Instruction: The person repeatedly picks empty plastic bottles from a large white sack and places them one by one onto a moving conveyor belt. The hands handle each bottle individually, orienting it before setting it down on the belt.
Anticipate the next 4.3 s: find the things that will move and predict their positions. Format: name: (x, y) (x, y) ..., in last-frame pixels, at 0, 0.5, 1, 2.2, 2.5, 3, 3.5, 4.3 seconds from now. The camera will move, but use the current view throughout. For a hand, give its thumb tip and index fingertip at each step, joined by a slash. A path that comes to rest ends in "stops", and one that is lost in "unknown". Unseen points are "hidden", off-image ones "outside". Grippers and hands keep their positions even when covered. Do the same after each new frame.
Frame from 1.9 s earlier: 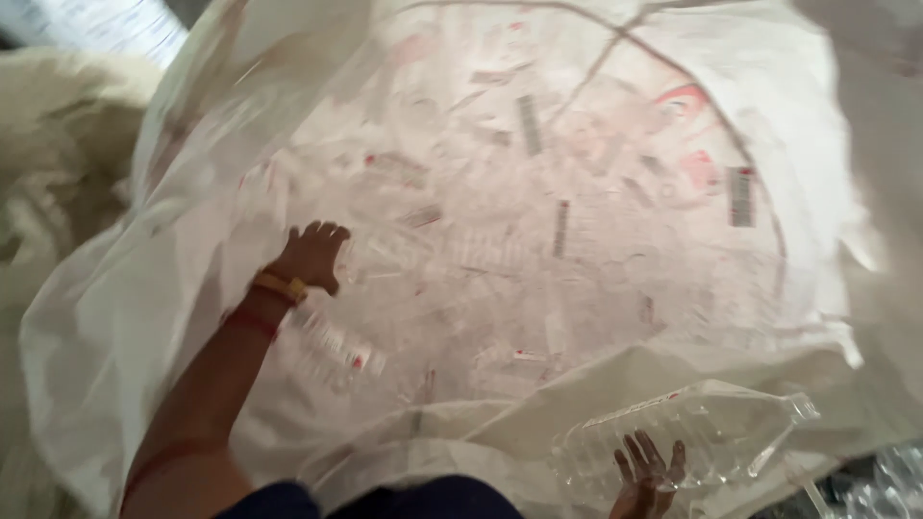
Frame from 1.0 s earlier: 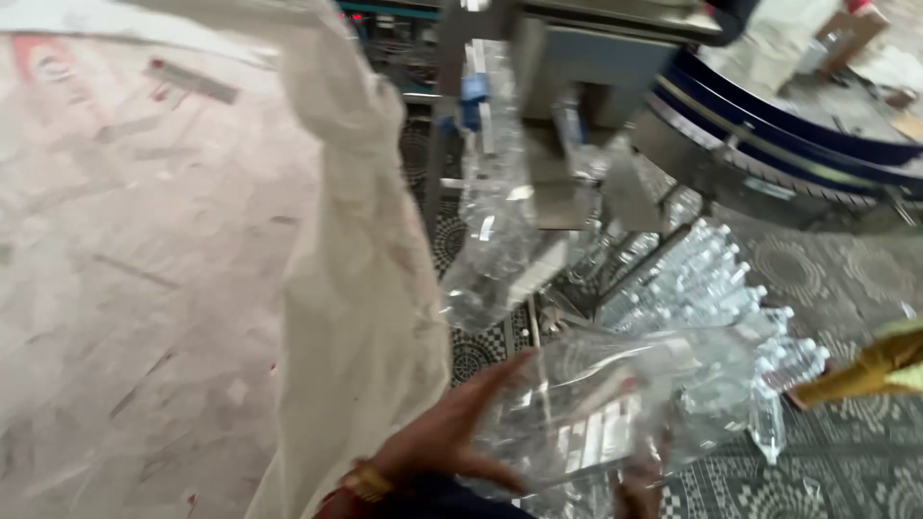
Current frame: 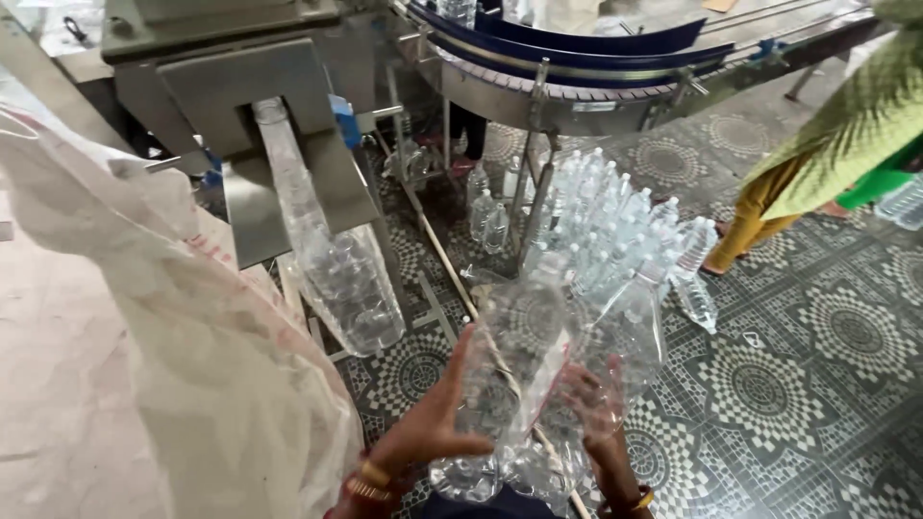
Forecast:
clear empty plastic bottle: (609, 363) (453, 365) (387, 315) (308, 269) hidden hidden hidden hidden
clear empty plastic bottle: (505, 375) (305, 437) (237, 403) (342, 298) (315, 253) (284, 278) (284, 278) hidden
left hand: (492, 445)/(464, 323) (354, 507)/(260, 404) (307, 442)/(210, 377) (368, 360)/(284, 291) (339, 286)/(270, 246) outside outside outside
right hand: (582, 420)/(597, 355) (462, 440)/(451, 348) (410, 371)/(414, 297) (389, 332)/(404, 273) (352, 273)/(371, 222) (427, 373)/(428, 371) (197, 448)/(190, 438) outside/(165, 500)

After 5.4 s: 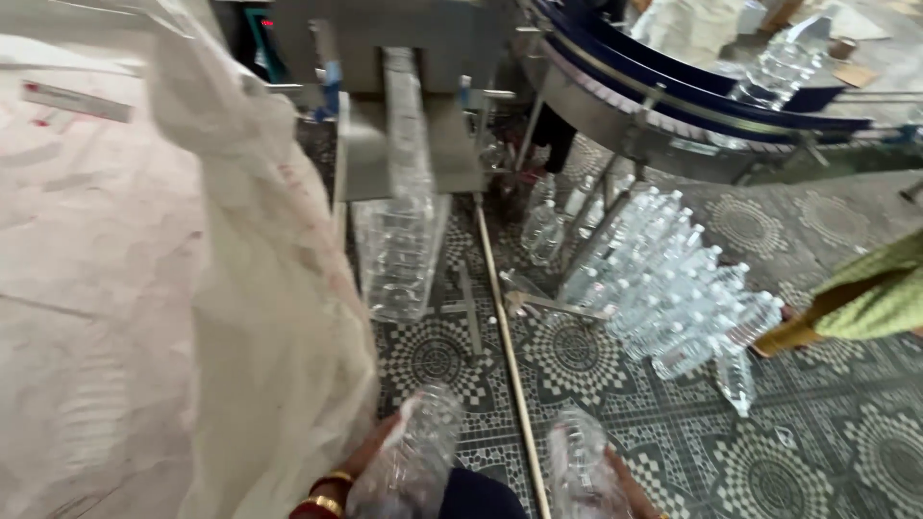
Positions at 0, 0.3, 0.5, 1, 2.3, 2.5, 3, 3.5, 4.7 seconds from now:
clear empty plastic bottle: (584, 466) (538, 455) (565, 426) (554, 319) (419, 195) hidden hidden hidden hidden
clear empty plastic bottle: (411, 457) (482, 444) (498, 418) (414, 416) (399, 299) (419, 303) (433, 251) (444, 221) (461, 219)
left hand: (371, 422)/(401, 429) (459, 387)/(483, 408) (491, 370)/(490, 367) (422, 499)/(392, 341) (427, 357)/(336, 268) (438, 379)/(356, 263) (441, 294)/(375, 216) (443, 282)/(377, 214) (210, 486)/outside
right hand: (610, 456)/(588, 456) (570, 460)/(561, 438) (588, 412)/(568, 409) (539, 378)/(549, 303) (463, 264)/(500, 214) (440, 340)/(448, 265) (446, 279)/(466, 227) (457, 262)/(476, 222) (203, 332)/(202, 317)

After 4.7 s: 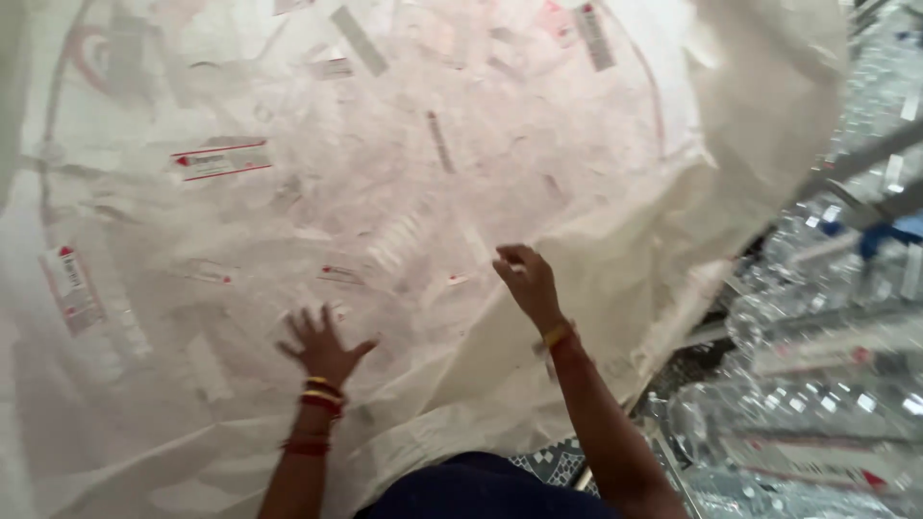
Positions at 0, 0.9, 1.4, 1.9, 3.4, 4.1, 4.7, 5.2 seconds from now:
clear empty plastic bottle: hidden (472, 227) (657, 474) outside outside outside (803, 459) (782, 402)
clear empty plastic bottle: hidden (359, 208) (490, 310) (615, 439) (539, 473) outside (717, 463) (769, 479)
left hand: (374, 341)/(322, 305) (340, 266)/(361, 263) (385, 350)/(467, 310) (508, 518)/outside outside/(512, 465) outside/(604, 450) outside/(662, 424) outside/(662, 414)
right hand: (495, 265)/(501, 252) (558, 263)/(563, 242) outside outside outside outside (758, 510)/(797, 486) outside/(792, 503)

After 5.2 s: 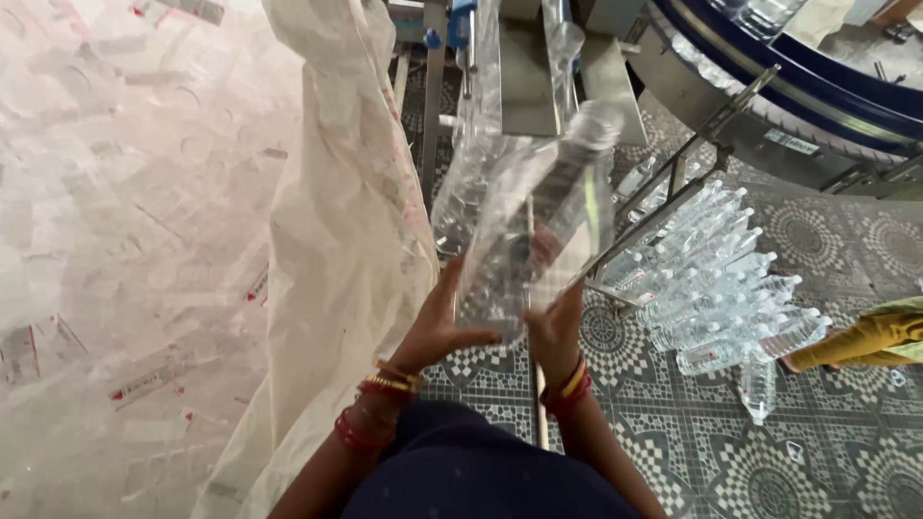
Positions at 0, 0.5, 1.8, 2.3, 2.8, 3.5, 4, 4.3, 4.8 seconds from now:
clear empty plastic bottle: (538, 231) (531, 190) hidden hidden hidden hidden hidden hidden hidden
clear empty plastic bottle: hidden hidden (295, 249) (253, 228) (451, 282) (664, 365) (606, 365) (623, 287) (561, 220)
clear empty plastic bottle: hidden hidden hidden (166, 403) (252, 337) (531, 337) (472, 356) (544, 461) (456, 416)
left hand: (498, 343)/(464, 250) (447, 308)/(420, 256) (179, 453)/(138, 507) (190, 406)/(145, 406) (179, 302)/(225, 282) (503, 415)/(486, 278) (416, 365)/(540, 297) (443, 462)/(566, 361) (366, 458)/(460, 305)
right hand: (542, 289)/(563, 233) (528, 221)/(574, 185) (284, 228)/(322, 244) (254, 246)/(284, 208) (460, 363)/(444, 323) (624, 417)/(691, 351) (681, 362)/(677, 342) (687, 347)/(651, 303) (537, 352)/(610, 254)

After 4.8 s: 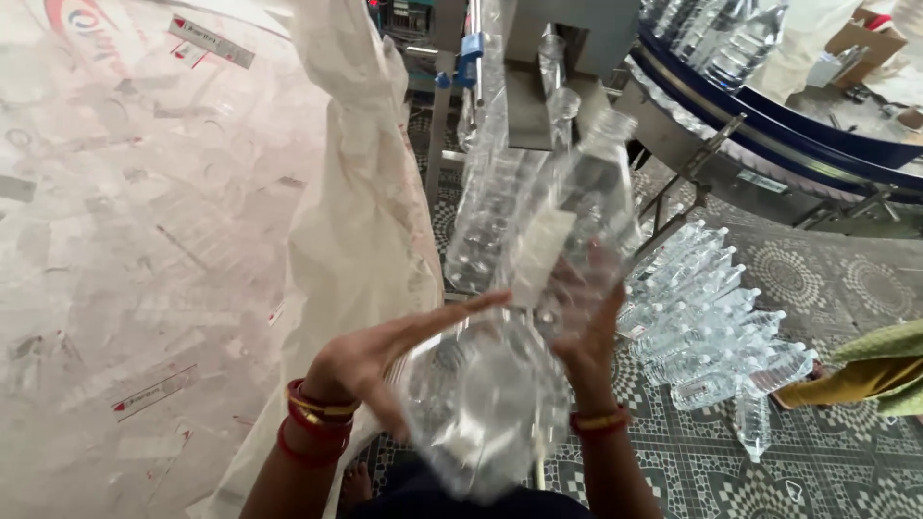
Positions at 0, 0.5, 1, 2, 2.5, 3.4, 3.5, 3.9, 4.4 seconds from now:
clear empty plastic bottle: (570, 231) (536, 181) (517, 206) hidden hidden hidden hidden hidden hidden
clear empty plastic bottle: (480, 404) (482, 305) (511, 389) (546, 256) (526, 194) hidden hidden hidden hidden
left hand: (397, 442)/(481, 304) (453, 341)/(474, 252) (483, 435)/(499, 313) (530, 343)/(476, 237) (508, 261)/(469, 193) (206, 435)/(166, 444) (224, 443)/(175, 462) (147, 412)/(44, 460) (148, 397)/(40, 382)
right hand: (550, 352)/(614, 263) (517, 241)/(559, 200) (554, 302)/(518, 256) (547, 321)/(600, 255) (532, 232)/(565, 205) (425, 324)/(419, 316) (395, 327)/(389, 317) (307, 338)/(301, 333) (334, 333)/(329, 330)

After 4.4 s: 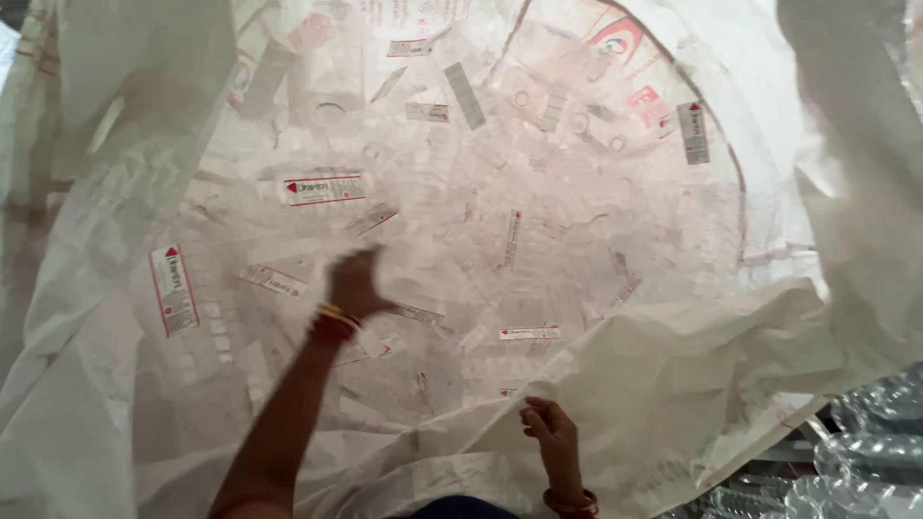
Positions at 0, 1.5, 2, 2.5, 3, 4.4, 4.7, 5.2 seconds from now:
clear empty plastic bottle: hidden hidden hidden (573, 431) outside outside outside outside
right hand: (527, 408)/(524, 397) outside outside outside outside outside outside outside

